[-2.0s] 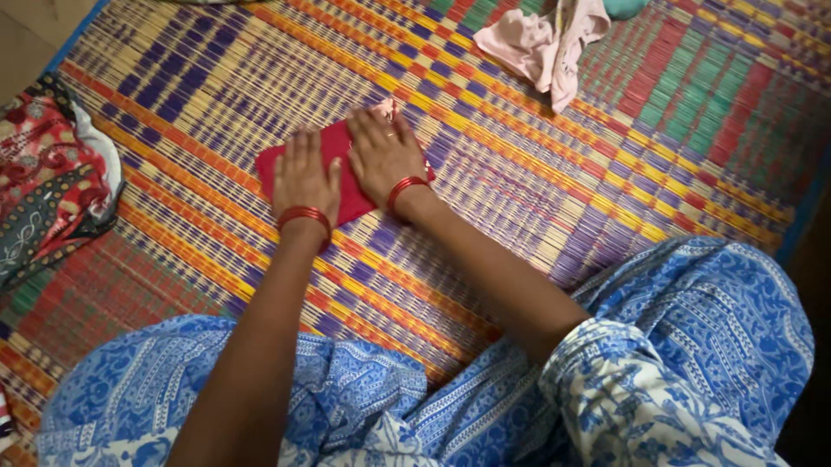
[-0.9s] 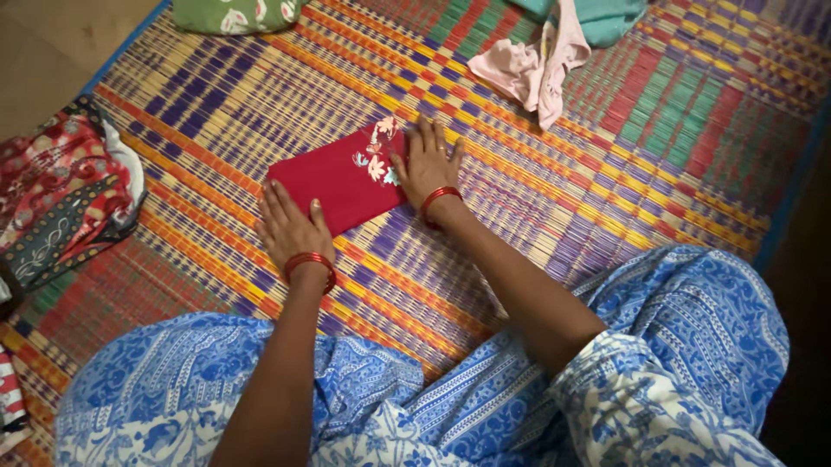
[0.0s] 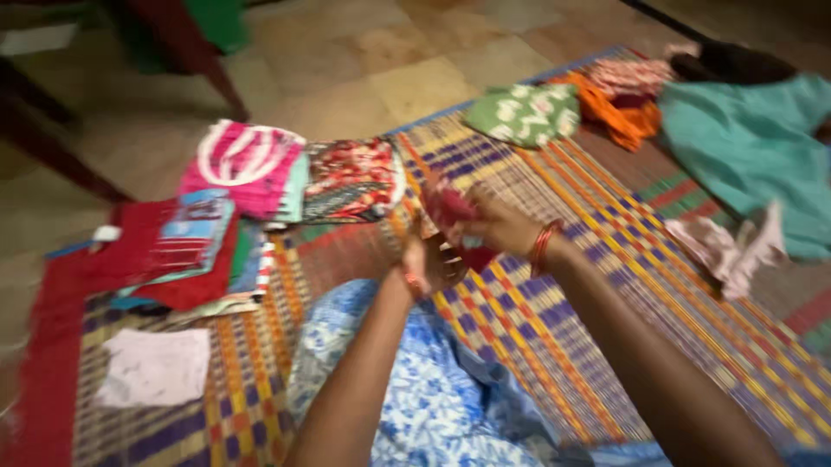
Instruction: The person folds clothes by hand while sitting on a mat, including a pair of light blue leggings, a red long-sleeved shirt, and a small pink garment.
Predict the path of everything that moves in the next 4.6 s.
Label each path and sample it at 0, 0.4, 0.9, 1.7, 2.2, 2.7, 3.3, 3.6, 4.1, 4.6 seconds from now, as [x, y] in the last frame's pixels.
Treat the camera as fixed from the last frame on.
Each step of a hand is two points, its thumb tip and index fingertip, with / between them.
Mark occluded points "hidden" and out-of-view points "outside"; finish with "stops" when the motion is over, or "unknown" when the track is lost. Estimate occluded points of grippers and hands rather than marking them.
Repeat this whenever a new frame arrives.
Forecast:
red shirt with floral print: [457, 223] [273, 253] [165, 229] [168, 232] [183, 231] hidden hidden hidden hidden hidden
small light pink sleeveless top: [730, 249] [730, 249] [730, 249] [730, 249] [730, 249] [730, 249] [708, 241] [560, 189] [651, 191] [695, 174]
left hand: [420, 203]/[462, 219] [218, 247]/[240, 225] [93, 235]/[108, 212] [127, 217]/[115, 199] [178, 222]/[156, 198] [291, 184]/[271, 152] [615, 300]/[616, 270] [589, 226]/[585, 190] [649, 185]/[657, 157] [716, 163]/[681, 138]
right hand: [458, 232]/[457, 217] [340, 267]/[327, 261] [242, 184]/[217, 198] [191, 220]/[207, 176] [178, 252]/[185, 210] [451, 230]/[450, 209] [699, 264]/[712, 243] [610, 229]/[626, 190] [665, 206]/[719, 151] [689, 198]/[712, 153]

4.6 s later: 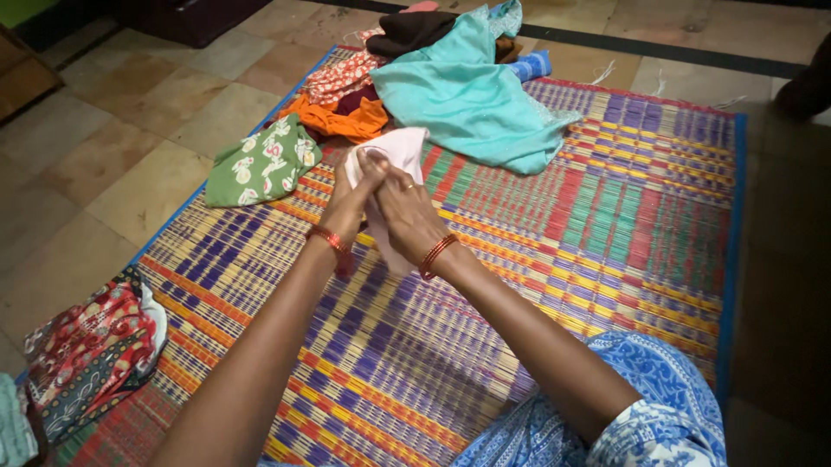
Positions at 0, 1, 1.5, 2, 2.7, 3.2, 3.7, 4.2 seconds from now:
small light pink sleeveless top: [393, 169] [398, 221] [398, 213] [390, 195] [391, 193] [404, 167] [326, 276] [331, 280]
left hand: [378, 167]/[354, 148] [341, 189]/[341, 199] [362, 197]/[363, 186] [341, 130]/[340, 131] [339, 130]/[341, 146] [321, 189]/[334, 188] [246, 327]/[248, 325] [330, 393]/[347, 394]
right hand: [386, 203]/[366, 162] [414, 184]/[409, 176] [436, 176]/[432, 162] [444, 159]/[436, 152] [444, 161]/[445, 143] [371, 87]/[366, 75] [310, 313]/[305, 283] [323, 328]/[316, 299]

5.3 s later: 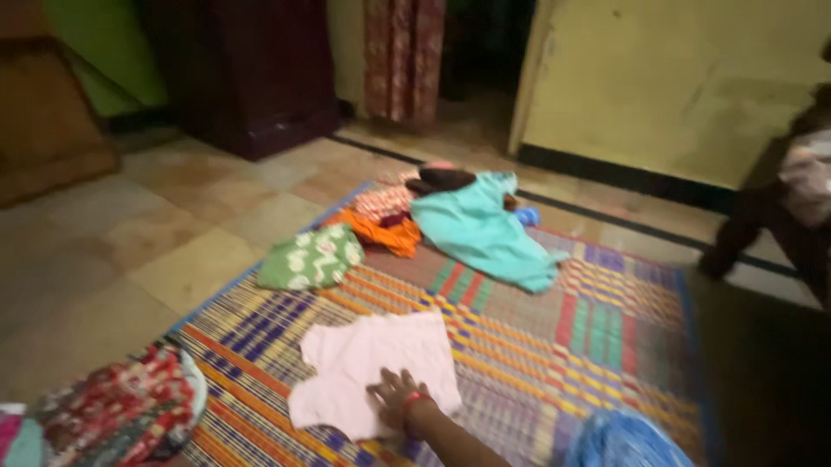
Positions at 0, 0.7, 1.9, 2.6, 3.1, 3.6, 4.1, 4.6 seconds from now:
small light pink sleeveless top: [374, 370] [378, 372] [369, 374] [374, 370] [371, 345] [373, 343] stops
left hand: [340, 365]/[349, 378] [355, 357]/[352, 343] [326, 362]/[310, 341] [283, 423]/[304, 403] [296, 375]/[293, 382] [311, 340]/[305, 339] [309, 330]/[301, 321] [365, 345]/[362, 327]
right hand: [392, 421]/[371, 392] [361, 379]/[360, 354] [397, 341]/[404, 315] [436, 432]/[431, 411] [443, 344]/[440, 338] [421, 329]/[424, 301] [429, 308]/[438, 298] [378, 342]/[389, 323]

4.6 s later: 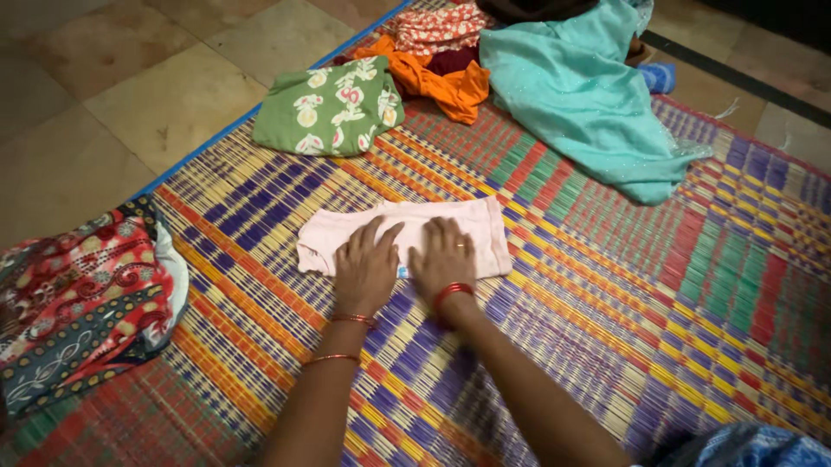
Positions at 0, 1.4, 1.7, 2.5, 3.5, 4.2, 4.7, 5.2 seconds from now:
small light pink sleeveless top: [404, 239] [407, 239] [403, 239] [382, 271] [397, 268] [386, 266] stops
left hand: [395, 249]/[394, 224] [335, 237]/[315, 207] [340, 249]/[306, 222] [290, 280]/[271, 277] [384, 310]/[382, 261] [353, 317]/[349, 303] [345, 257]/[343, 242] [363, 239]/[357, 233]
right hand: [413, 246]/[431, 220] [496, 220]/[520, 199] [429, 264]/[447, 229] [475, 318]/[488, 281] [424, 274]/[434, 254] [366, 278]/[364, 244] [359, 296]/[337, 262] [400, 255]/[410, 222]

